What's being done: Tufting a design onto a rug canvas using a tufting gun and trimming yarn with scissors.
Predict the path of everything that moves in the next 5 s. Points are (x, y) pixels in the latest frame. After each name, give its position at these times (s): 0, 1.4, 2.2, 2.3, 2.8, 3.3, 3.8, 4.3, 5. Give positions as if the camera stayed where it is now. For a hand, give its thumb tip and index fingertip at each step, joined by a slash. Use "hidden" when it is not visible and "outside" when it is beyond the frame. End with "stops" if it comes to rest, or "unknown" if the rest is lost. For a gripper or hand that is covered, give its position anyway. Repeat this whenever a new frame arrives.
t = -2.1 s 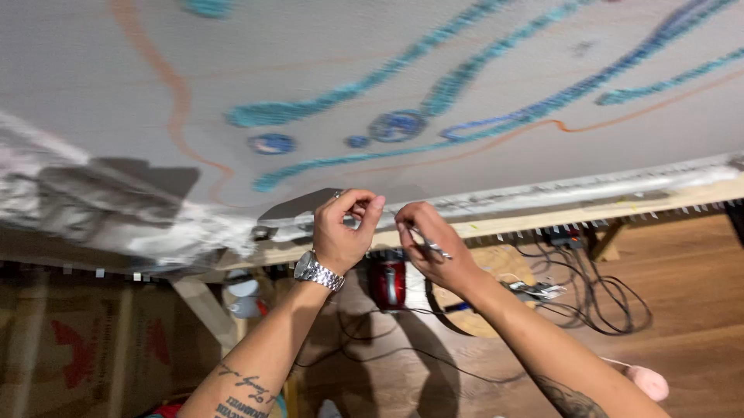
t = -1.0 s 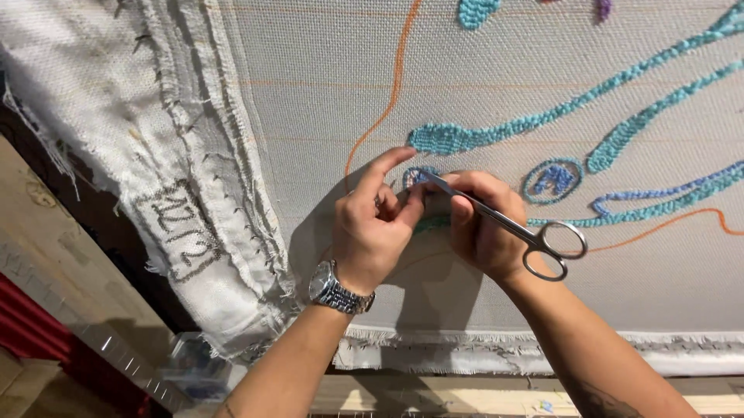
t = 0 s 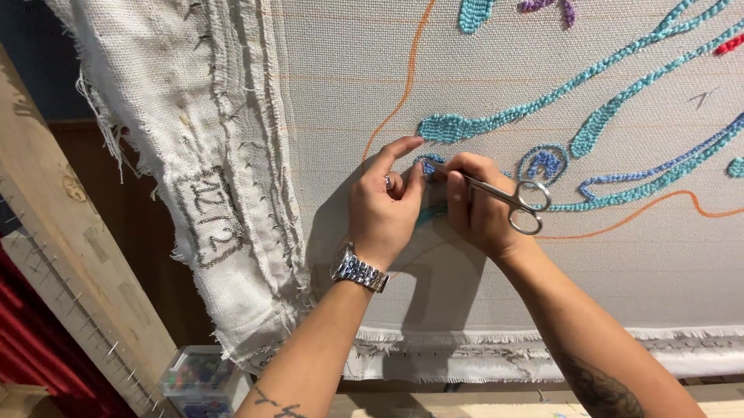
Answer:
silver metal scissors: (494, 194) (488, 194) (485, 192) (488, 191) (487, 189) (483, 188) (479, 187) (485, 188) (478, 190)
right hand: (452, 176)/(445, 163) (451, 175)/(440, 166) (442, 174)/(434, 165) (450, 172)/(442, 163) (450, 172)/(440, 163) (446, 172)/(438, 164) (440, 170)/(434, 162) stops

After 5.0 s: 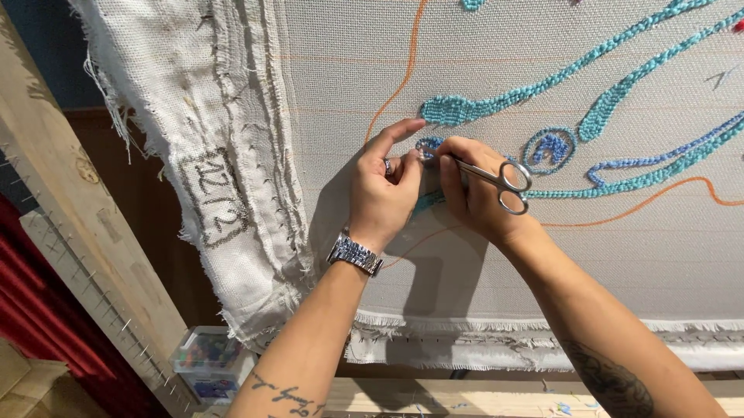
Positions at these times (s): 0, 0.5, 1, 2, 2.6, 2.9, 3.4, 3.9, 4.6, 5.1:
silver metal scissors: (484, 174) (484, 176) (484, 179) (487, 176) (489, 174) (534, 184) (493, 392) (509, 391) (531, 390) (531, 390)
left hand: (408, 156)/(422, 126) (409, 153)/(422, 125) (409, 156)/(420, 129) (412, 154)/(422, 127) (411, 156)/(422, 127) (403, 163)/(426, 133) (457, 292)/(477, 284) (563, 371)/(567, 384) outside outside
right hand: (442, 158)/(435, 149) (442, 159)/(435, 149) (442, 161)/(433, 152) (441, 158)/(435, 150) (447, 154)/(438, 147) (490, 176)/(464, 178) (500, 395)/(505, 386) (530, 408)/(529, 391) outside outside

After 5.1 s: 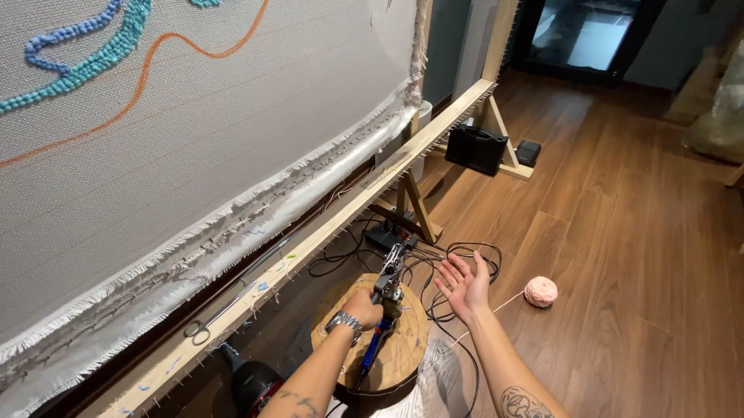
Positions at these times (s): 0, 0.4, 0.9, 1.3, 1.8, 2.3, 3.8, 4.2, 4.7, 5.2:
tufting gun with blue handle: (389, 296) (395, 296) (406, 308) (373, 306) (384, 272) (355, 281) (139, 333) (216, 330) (191, 306) (74, 377)
left hand: (382, 312)/(381, 311) (378, 302)/(371, 309) (330, 312)/(314, 321) (307, 319)/(301, 334) (299, 307)/(295, 295) (288, 305)/(286, 319) (155, 347)/(149, 383) (190, 344)/(186, 366) (193, 336)/(193, 355) (156, 339)/(161, 364)
right hand: (476, 251)/(450, 255) (441, 269)/(438, 273) (319, 256)/(305, 238) (254, 241)/(257, 246) (250, 204)/(249, 197) (327, 234)/(332, 238) (410, 141)/(401, 154) (259, 72)/(256, 72) (367, 295)/(345, 263) (327, 344)/(303, 327)

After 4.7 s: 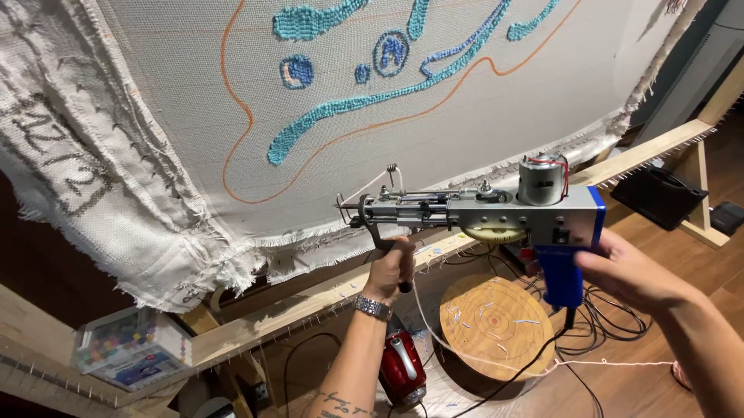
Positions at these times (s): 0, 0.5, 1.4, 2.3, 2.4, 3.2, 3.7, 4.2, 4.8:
tufting gun with blue handle: (500, 216) (515, 215) (475, 143) (463, 137) (454, 129) (408, 161) (407, 150) (402, 144) (400, 132)
left hand: (411, 245)/(409, 257) (418, 234)/(413, 250) (367, 154)/(343, 194) (362, 149)/(338, 184) (359, 144)/(338, 178) (333, 149)/(313, 170) (321, 150)/(313, 162) (313, 149)/(304, 159) (312, 137)/(299, 152)
right hand: (575, 261)/(546, 235) (558, 275)/(526, 262) (496, 239)/(480, 221) (484, 236)/(464, 213) (475, 234)/(460, 210) (411, 246)/(394, 219) (406, 229)/(394, 221) (399, 222)/(390, 214) (400, 210)/(388, 202)

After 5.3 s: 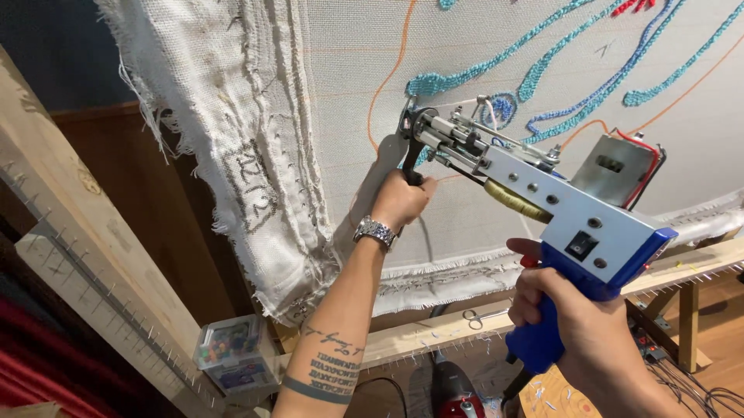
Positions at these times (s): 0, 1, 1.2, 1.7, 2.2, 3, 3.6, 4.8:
tufting gun with blue handle: (541, 192) (545, 172) (559, 190) (654, 227) (677, 245) (682, 254) (724, 264) (713, 252)
left hand: (431, 182)/(417, 197) (415, 168)/(398, 176) (441, 173)/(406, 192) (440, 167)/(438, 184) (452, 148)/(413, 140) (518, 251)/(532, 231) (583, 271)/(596, 274) (559, 267)/(577, 251)
right hand: (523, 274)/(509, 242) (514, 257)/(501, 236) (535, 276)/(514, 248) (653, 332)/(612, 291) (720, 357)/(653, 300) (735, 363)/(671, 309) outside/(729, 336) outside/(701, 302)

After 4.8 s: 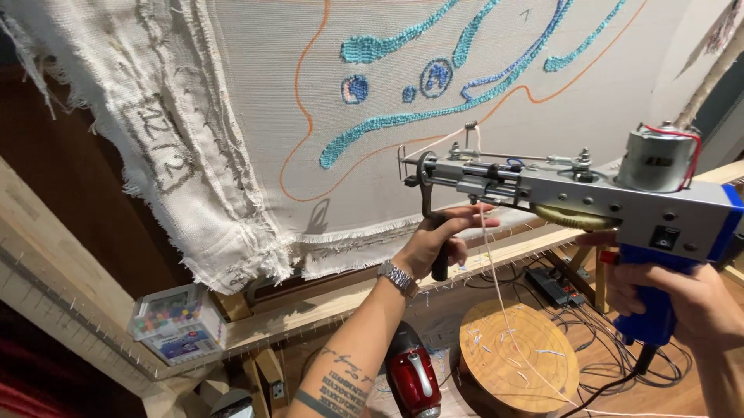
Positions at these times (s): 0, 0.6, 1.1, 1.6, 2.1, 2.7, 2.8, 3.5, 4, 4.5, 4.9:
tufting gun with blue handle: (587, 197) (604, 206) (650, 190) (571, 195) (549, 196) (528, 174) (538, 182) (525, 156) (514, 154) (477, 145) (534, 150)
left hand: (469, 221)/(488, 207) (510, 224)/(518, 222) (532, 208)/(546, 208) (488, 211)/(503, 208) (467, 210)/(479, 209) (431, 195)/(445, 198) (434, 201)/(448, 199) (438, 163)/(444, 172) (426, 162)/(434, 170) (407, 153)/(414, 156) (434, 162)/(436, 173)
right hand: (618, 272)/(580, 241) (741, 301)/(656, 266) (528, 370)/(548, 380) outside outside/(726, 27) (576, 238)/(553, 234) (574, 245)/(555, 233) (551, 243)/(535, 224) (533, 240)/(518, 219) (489, 230)/(483, 211) (559, 238)/(531, 214)

